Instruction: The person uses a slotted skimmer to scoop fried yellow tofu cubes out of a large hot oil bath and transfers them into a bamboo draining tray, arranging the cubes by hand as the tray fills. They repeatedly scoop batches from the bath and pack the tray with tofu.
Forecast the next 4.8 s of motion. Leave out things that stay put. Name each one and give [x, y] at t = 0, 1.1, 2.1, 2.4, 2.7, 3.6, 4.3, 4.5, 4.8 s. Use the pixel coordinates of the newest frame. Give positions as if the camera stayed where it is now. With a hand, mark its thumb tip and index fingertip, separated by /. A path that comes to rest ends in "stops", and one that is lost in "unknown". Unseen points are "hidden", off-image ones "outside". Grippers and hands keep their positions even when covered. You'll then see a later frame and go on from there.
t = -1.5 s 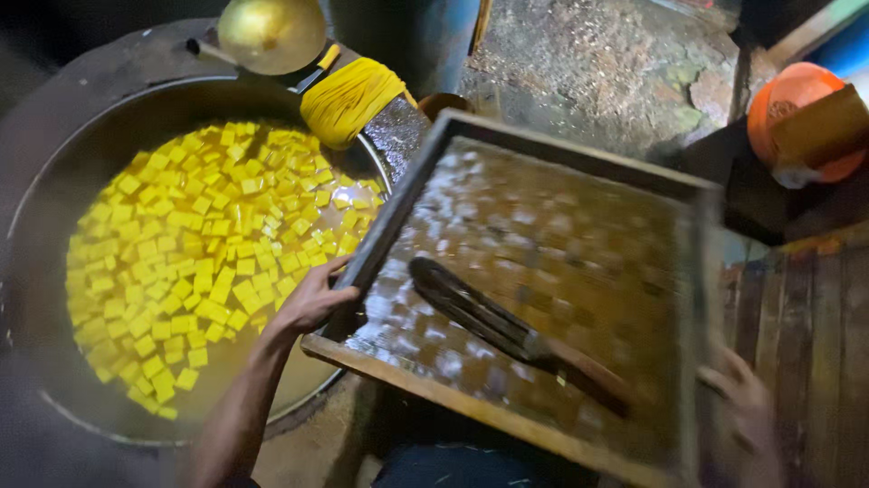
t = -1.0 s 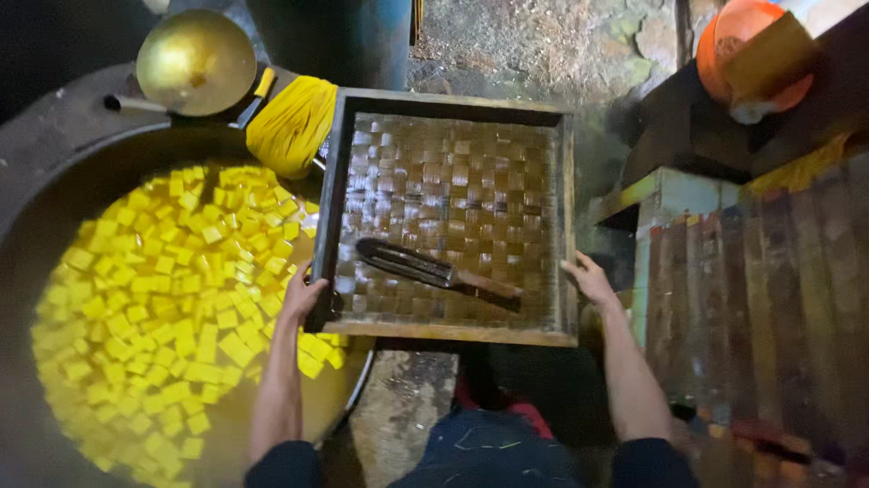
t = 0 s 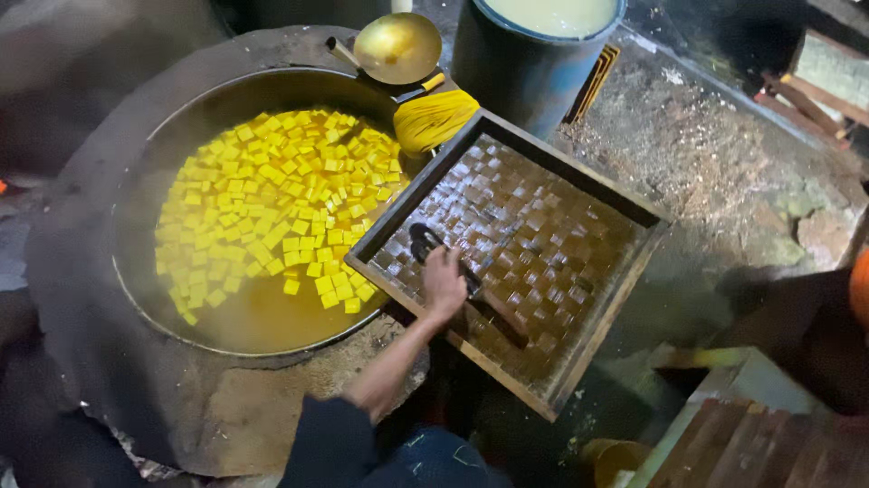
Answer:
slotted skimmer with wooden handle: [468, 285] [452, 250] [307, 263] [285, 230] [270, 219] [281, 227] [365, 211] [438, 245] [434, 260]
batch of yellow tofu cubes: hidden hidden hidden hidden [258, 222] [278, 220] [352, 180] [419, 204] [411, 227]
left hand: [461, 273]/[454, 245] [424, 286]/[412, 277] [329, 313]/[315, 311] [328, 316]/[317, 314] [329, 317]/[319, 316] [327, 324]/[320, 322] [319, 314]/[308, 309] [337, 319]/[325, 307] [412, 300]/[394, 277]
right hand: [586, 428]/[598, 425] [464, 270]/[487, 262] [314, 267]/[330, 282] [300, 239]/[315, 242] [287, 231]/[303, 231] [294, 237]/[311, 243] [399, 237]/[403, 240] [459, 266]/[464, 267] [447, 276]/[457, 273]

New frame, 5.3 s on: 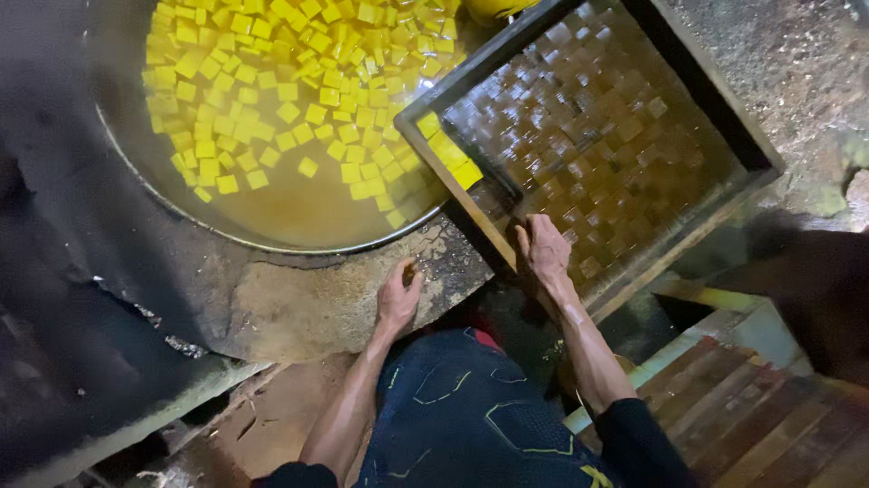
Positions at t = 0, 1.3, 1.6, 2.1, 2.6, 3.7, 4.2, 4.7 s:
slotted skimmer with wooden handle: [508, 197] [309, 149] [350, 159] [353, 126] [316, 123] [549, 254] [605, 222] [361, 179]
batch of yellow tofu cubes: hidden [263, 100] [339, 137] [316, 111] [267, 62] [500, 221] [484, 191] [511, 218]
left hand: [422, 271]/[414, 257] [376, 247]/[368, 235] [379, 246]/[371, 237] [377, 246]/[370, 236] [370, 240]/[363, 233] [429, 260]/[422, 252] [540, 232]/[539, 212] [351, 220]/[334, 206]
right hand: [515, 221]/[526, 212] [324, 161]/[334, 168] [363, 176]/[374, 186] [353, 138]/[372, 142] [339, 141]/[345, 147] [554, 277]/[565, 264] [595, 252]/[601, 245] [379, 186]/[390, 196]

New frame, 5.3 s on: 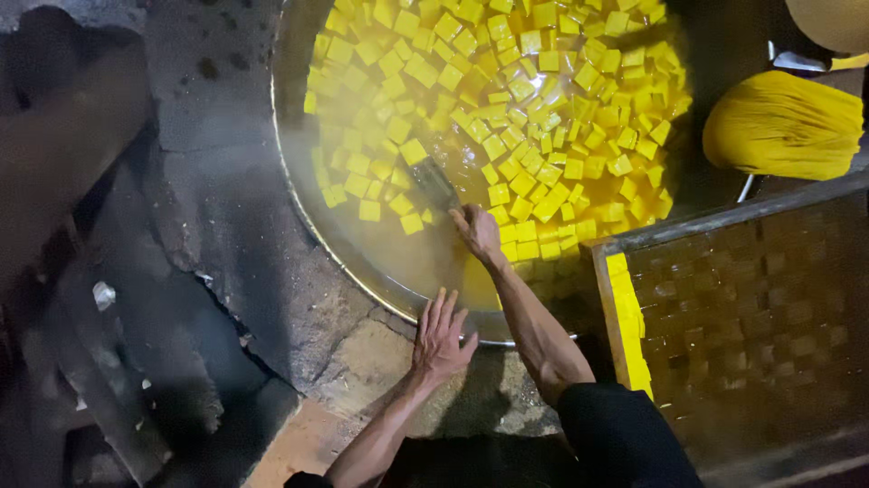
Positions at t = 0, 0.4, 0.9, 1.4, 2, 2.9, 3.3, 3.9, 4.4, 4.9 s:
slotted skimmer with wooden handle: [441, 192] [477, 212] [456, 170] [594, 307] outside [616, 407] [504, 298] [475, 212] [460, 230] [509, 229]
batch of yellow tofu cubes: hidden [465, 171] [434, 110] [568, 224] [627, 435] [652, 456] stops
batch of yellow tofu cubes: hidden hidden hidden hidden hidden hidden hidden [465, 143] [437, 196] [482, 154]
left hand: [478, 334]/[464, 307] [480, 338]/[464, 315] [478, 335]/[463, 313] [465, 335]/[452, 318] [559, 387]/[561, 380] [518, 349]/[516, 333] [489, 336]/[479, 311] [482, 344]/[474, 323] stops
right hand: [443, 206]/[459, 207] [487, 236]/[493, 243] [461, 182]/[464, 194] [606, 355]/[606, 344] outside [620, 445]/[617, 432] [507, 303]/[518, 302] [478, 231]/[478, 235] [462, 241]/[473, 247] [524, 259]/[519, 255]

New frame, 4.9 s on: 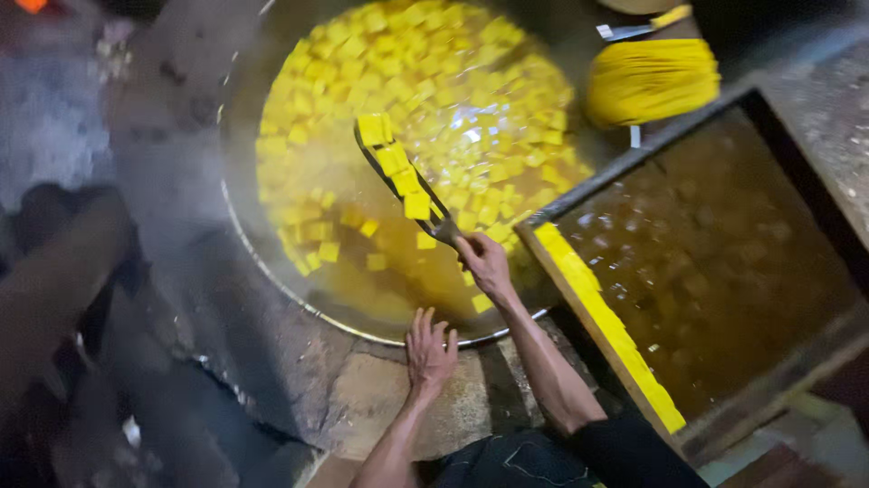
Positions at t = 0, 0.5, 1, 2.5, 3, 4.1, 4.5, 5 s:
slotted skimmer with wooden handle: [434, 217] [645, 311] [639, 291] [467, 289] [428, 219] [432, 221] [424, 198] [574, 281]
batch of yellow tofu cubes: [395, 165] [619, 253] [581, 249] stops
batch of yellow tofu cubes: hidden hidden hidden hidden hidden [420, 190] [404, 155] [538, 214]
left hand: [456, 328]/[445, 318] [455, 333]/[445, 322] [533, 347]/[528, 335] [429, 317]/[415, 299] [434, 320]/[422, 309] [436, 331]/[426, 322] [427, 317]/[416, 303] [463, 318]/[449, 302]
right hand: [454, 237]/[454, 238] [665, 343]/[671, 338] [645, 316]/[661, 314] [479, 297]/[492, 299] [429, 234]/[445, 233] [430, 229]/[441, 228] [425, 212]/[434, 217] [591, 301]/[585, 298]

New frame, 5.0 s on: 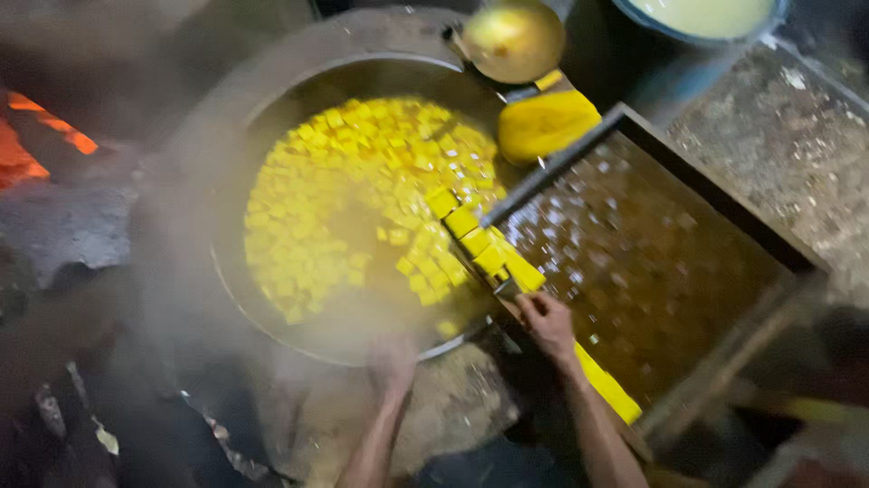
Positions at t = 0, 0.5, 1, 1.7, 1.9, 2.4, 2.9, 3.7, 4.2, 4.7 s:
slotted skimmer with wooden handle: [502, 282] [620, 372] [616, 370] [649, 343] [539, 299] [410, 298] [368, 252] [378, 232] [540, 299] [704, 427]
batch of yellow tofu cubes: [467, 233] [581, 315] [564, 315] stops
batch of yellow tofu cubes: hidden hidden hidden hidden hidden hidden [348, 223] [355, 195] [501, 239] [647, 364]
left hand: [415, 330]/[403, 318] [530, 354]/[520, 329] [533, 353]/[527, 336] [533, 335]/[537, 314] [415, 324]/[394, 307] [401, 347]/[371, 325] [408, 357]/[388, 342] [401, 349]/[380, 334] [392, 348]/[376, 341] [494, 345]/[488, 329]
right hand: [518, 296]/[516, 297] [641, 393]/[650, 387] [615, 391]/[625, 380] [643, 366]/[646, 364] [543, 327]/[544, 323] [411, 305]/[427, 309] [373, 264]/[384, 273] [386, 243]/[393, 249] [561, 326]/[561, 328] [730, 466]/[744, 470]

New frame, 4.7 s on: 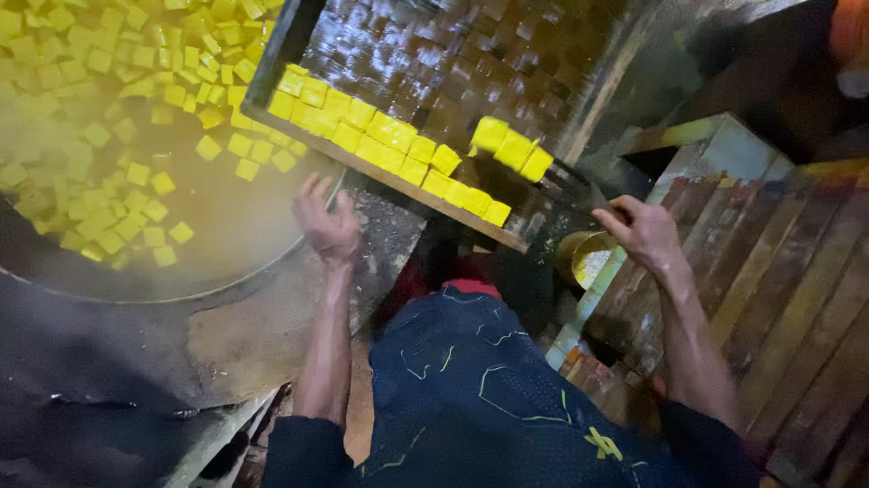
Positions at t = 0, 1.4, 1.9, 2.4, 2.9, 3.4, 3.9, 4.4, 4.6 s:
slotted skimmer with wooden handle: [570, 187] [277, 158] [193, 137] [228, 167] [198, 158] [193, 143] [402, 89] [395, 68] [389, 73]
batch of yellow tofu cubes: [512, 148] [469, 162] [469, 162] [469, 162] [469, 162] [469, 162] hidden hidden hidden
batch of yellow tofu cubes: hidden hidden hidden [180, 139] [147, 157] [95, 107] [345, 38] [325, 59] [325, 59]
left hand: [343, 196]/[330, 183] [247, 223]/[209, 215] [269, 230]/[241, 224] [284, 240]/[261, 233] [280, 240]/[257, 234] [270, 246]/[234, 233] [387, 194]/[356, 162] [358, 222]/[331, 202] [333, 234]/[308, 220]
right hand: [594, 212]/[608, 210] [311, 166]/[326, 173] [187, 141]/[222, 145] [239, 171]/[257, 174] [199, 166]/[216, 159] [225, 149]/[236, 149] [413, 106]/[428, 100] [400, 110]/[411, 98] [396, 100]/[405, 87]

